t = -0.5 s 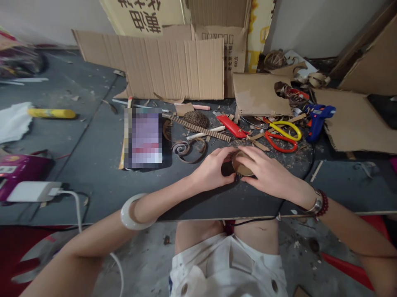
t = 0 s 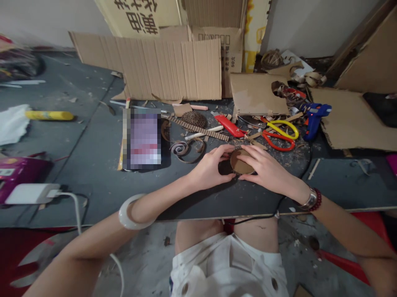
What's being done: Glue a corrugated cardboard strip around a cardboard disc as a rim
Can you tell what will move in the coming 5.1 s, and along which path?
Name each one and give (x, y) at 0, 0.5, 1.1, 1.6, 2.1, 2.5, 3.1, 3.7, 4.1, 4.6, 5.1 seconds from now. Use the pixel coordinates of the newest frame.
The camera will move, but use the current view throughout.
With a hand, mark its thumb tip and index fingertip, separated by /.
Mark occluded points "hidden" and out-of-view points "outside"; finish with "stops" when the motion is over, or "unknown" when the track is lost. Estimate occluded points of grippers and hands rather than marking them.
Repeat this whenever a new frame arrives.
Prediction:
blue hot glue gun: (315, 116) (315, 116) (315, 113) (339, 93) (286, 126) (268, 139) (261, 143) stops
right hand: (241, 176)/(237, 156) (273, 153)/(273, 141) (307, 120)/(317, 121) (338, 98)/(328, 92) (279, 141)/(285, 126) (265, 155)/(275, 135) (265, 154)/(270, 142) (267, 154)/(269, 144) (268, 153)/(269, 143) (269, 151)/(270, 142) (262, 154)/(267, 135)

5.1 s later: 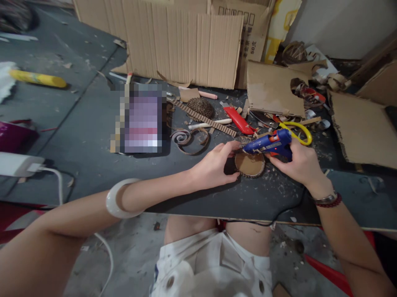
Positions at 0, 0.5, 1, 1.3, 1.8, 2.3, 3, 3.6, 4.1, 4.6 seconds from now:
blue hot glue gun: (272, 143) (272, 143) (273, 143) (273, 146) (269, 157) (270, 161) (269, 162) (268, 163) (270, 162) (271, 161)
right hand: (269, 156)/(278, 136) (275, 153)/(275, 142) (278, 152)/(277, 140) (278, 154)/(278, 141) (278, 157)/(272, 149) (277, 161)/(270, 157) (277, 162)/(274, 159) (278, 162)/(277, 161) (280, 162)/(278, 160) (280, 161)/(281, 160)

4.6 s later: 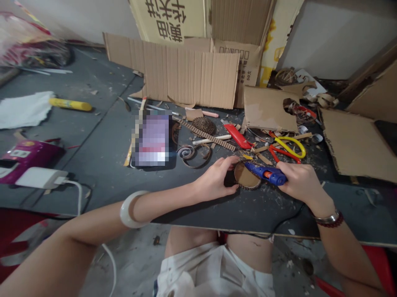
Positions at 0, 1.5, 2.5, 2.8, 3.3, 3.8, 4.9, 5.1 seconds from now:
left hand: (237, 187)/(241, 162) (239, 185)/(242, 177) (238, 185)/(242, 178) (238, 185)/(242, 178) (238, 185)/(243, 178) (238, 185)/(243, 178) (238, 185)/(242, 174) (237, 185)/(240, 171)
right hand: (276, 173)/(277, 172) (275, 173)/(277, 171) (281, 173)/(276, 169) (283, 173)/(280, 170) (285, 174)/(283, 171) (288, 176)/(285, 173) (286, 180)/(285, 175) (286, 179)/(288, 176)

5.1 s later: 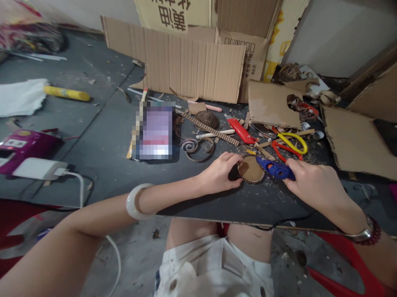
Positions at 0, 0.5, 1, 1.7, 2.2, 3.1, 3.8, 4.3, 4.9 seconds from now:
blue hot glue gun: (276, 168) (280, 162) (282, 158) (281, 157) (282, 159) (284, 158) (285, 160) (304, 149) (284, 153)
right hand: (288, 173)/(291, 170) (287, 168)/(291, 165) (287, 164)/(291, 167) (287, 164)/(293, 165) (289, 166)/(293, 164) (291, 165)/(296, 165) (293, 168)/(298, 167) (295, 162)/(313, 151) (279, 167)/(290, 155)

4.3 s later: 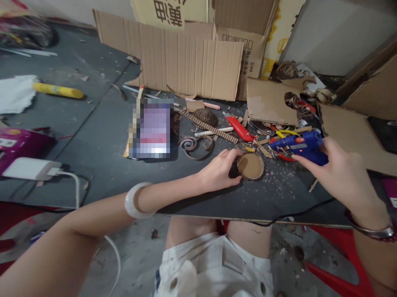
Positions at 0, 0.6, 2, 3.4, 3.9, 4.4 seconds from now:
blue hot glue gun: (302, 145) (283, 150) (268, 154) (266, 151) (267, 150) (266, 147)
right hand: (293, 158)/(311, 147) (278, 164)/(288, 152) (280, 163)/(274, 150) (281, 154)/(273, 144) (285, 149)/(272, 143) (286, 145)/(269, 141)

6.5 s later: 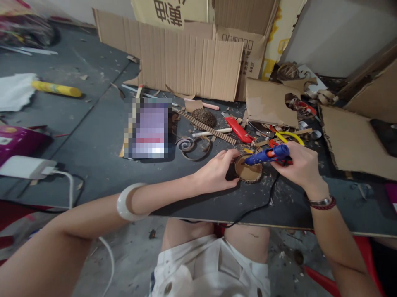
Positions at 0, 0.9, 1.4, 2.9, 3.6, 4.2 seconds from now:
right hand: (274, 157)/(275, 151) (270, 156)/(271, 152) (278, 155)/(277, 151) (286, 163)/(284, 155) (272, 164)/(271, 157) (286, 157)/(281, 152)

